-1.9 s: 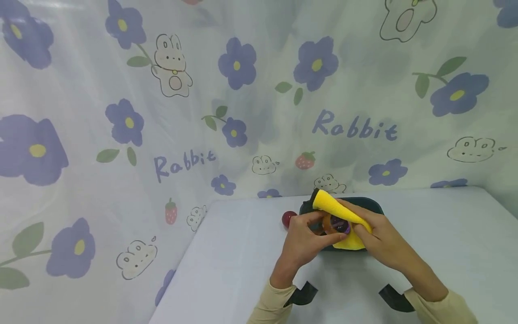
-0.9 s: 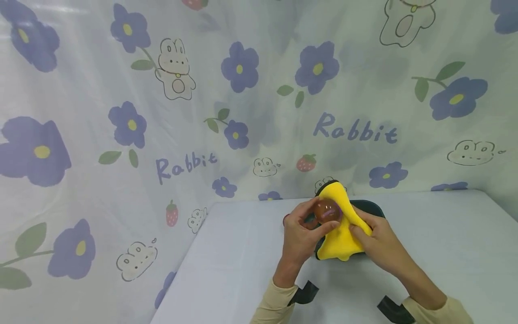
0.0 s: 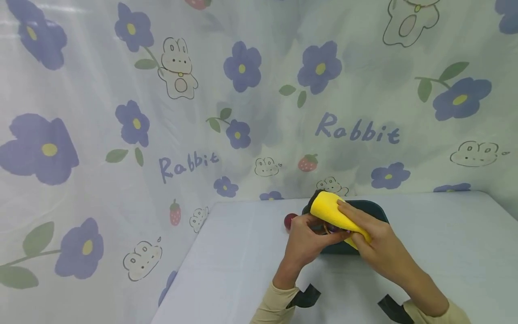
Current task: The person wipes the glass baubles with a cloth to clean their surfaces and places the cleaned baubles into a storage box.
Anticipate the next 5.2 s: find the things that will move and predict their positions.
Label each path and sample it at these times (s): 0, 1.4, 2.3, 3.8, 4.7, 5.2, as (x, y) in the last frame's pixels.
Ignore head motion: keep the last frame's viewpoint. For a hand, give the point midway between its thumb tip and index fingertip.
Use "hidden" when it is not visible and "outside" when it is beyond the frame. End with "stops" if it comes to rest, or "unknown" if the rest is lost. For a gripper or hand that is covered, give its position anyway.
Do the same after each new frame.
yellow cleaning cloth: (338, 215) (348, 224) (333, 217) (341, 223) (331, 217) (335, 216)
amber and purple glass bauble: (326, 226) (331, 214) (323, 227) (323, 214) (319, 223) (329, 231)
left hand: (335, 228) (326, 212) (330, 232) (321, 212) (322, 227) (330, 234)

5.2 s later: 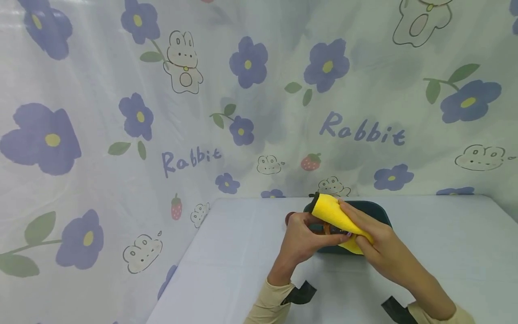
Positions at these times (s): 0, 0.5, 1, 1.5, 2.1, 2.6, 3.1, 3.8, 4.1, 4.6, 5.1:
yellow cleaning cloth: (339, 216) (353, 222) (348, 228) (347, 228) (345, 219) (341, 214) (351, 218) (347, 226) (346, 228) (349, 225) (338, 218)
amber and purple glass bauble: (333, 230) (336, 226) (330, 217) (327, 216) (327, 218) (334, 225) (336, 224) (328, 215) (328, 214) (330, 217) (328, 225)
left hand: (333, 234) (334, 226) (327, 216) (323, 211) (328, 223) (335, 229) (334, 221) (326, 212) (323, 210) (329, 221) (334, 232)

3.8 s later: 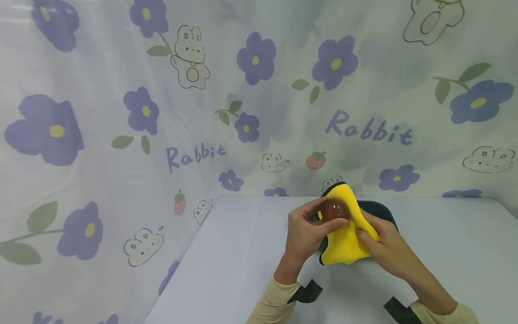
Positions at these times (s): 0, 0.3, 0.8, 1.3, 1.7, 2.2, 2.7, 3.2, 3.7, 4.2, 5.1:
yellow cleaning cloth: (353, 225) (353, 226) (355, 223) (344, 216) (346, 216) (359, 220) (356, 224) (354, 225) (352, 220) (348, 215) (355, 225)
amber and purple glass bauble: (334, 212) (334, 212) (336, 215) (334, 224) (344, 231) (345, 227) (339, 215) (333, 212) (334, 216) (340, 227) (338, 216)
left hand: (333, 210) (329, 208) (335, 219) (340, 231) (345, 234) (343, 227) (335, 215) (330, 211) (335, 218) (340, 227) (335, 216)

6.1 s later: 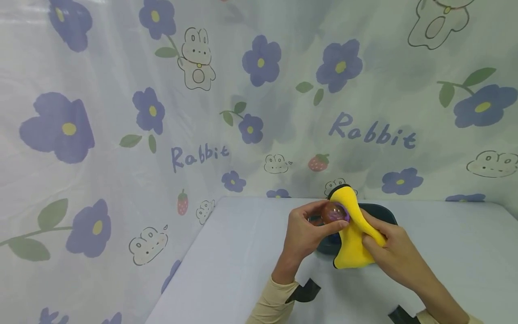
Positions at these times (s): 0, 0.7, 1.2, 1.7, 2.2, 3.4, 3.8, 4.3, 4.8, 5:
yellow cleaning cloth: (355, 227) (353, 221) (349, 218) (357, 221) (356, 224) (354, 220) (348, 218) (358, 217) (357, 223) (355, 226)
amber and purple glass bauble: (335, 214) (334, 219) (338, 225) (342, 224) (338, 217) (336, 218) (339, 226) (342, 223) (339, 214) (336, 211)
left hand: (331, 213) (334, 221) (338, 231) (340, 225) (335, 216) (335, 220) (338, 233) (341, 226) (337, 213) (335, 210)

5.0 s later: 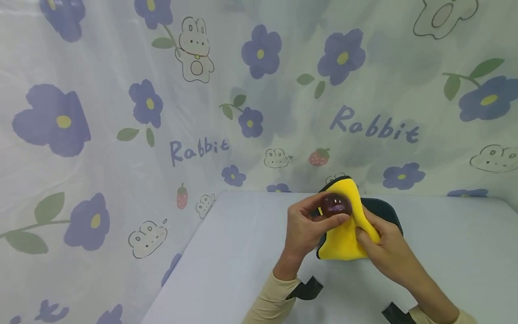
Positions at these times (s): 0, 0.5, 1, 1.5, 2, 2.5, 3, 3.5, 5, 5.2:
yellow cleaning cloth: (355, 221) (354, 221) (350, 215) (352, 211) (360, 218) (354, 222) (355, 220) (346, 214) (353, 221) (351, 217)
amber and purple glass bauble: (336, 207) (332, 207) (333, 215) (344, 223) (343, 215) (334, 207) (334, 210) (335, 221) (329, 208) (331, 213)
left hand: (335, 205) (329, 206) (336, 219) (344, 225) (341, 217) (332, 207) (331, 211) (336, 227) (328, 209) (334, 217)

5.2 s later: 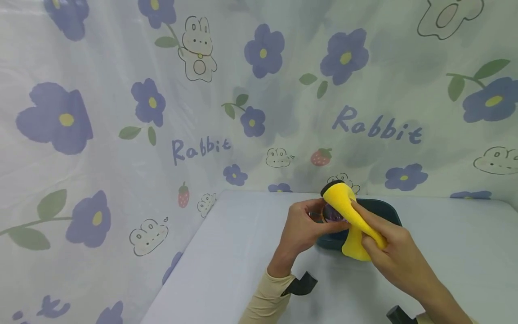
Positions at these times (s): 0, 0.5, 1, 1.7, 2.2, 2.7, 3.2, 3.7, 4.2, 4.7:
amber and purple glass bauble: (333, 213) (348, 228) (345, 216) (334, 206) (335, 212) (342, 221) (343, 216) (334, 205) (331, 206) (333, 213)
left hand: (335, 217) (344, 233) (340, 214) (332, 204) (337, 217) (341, 225) (341, 217) (331, 203) (329, 204) (334, 217)

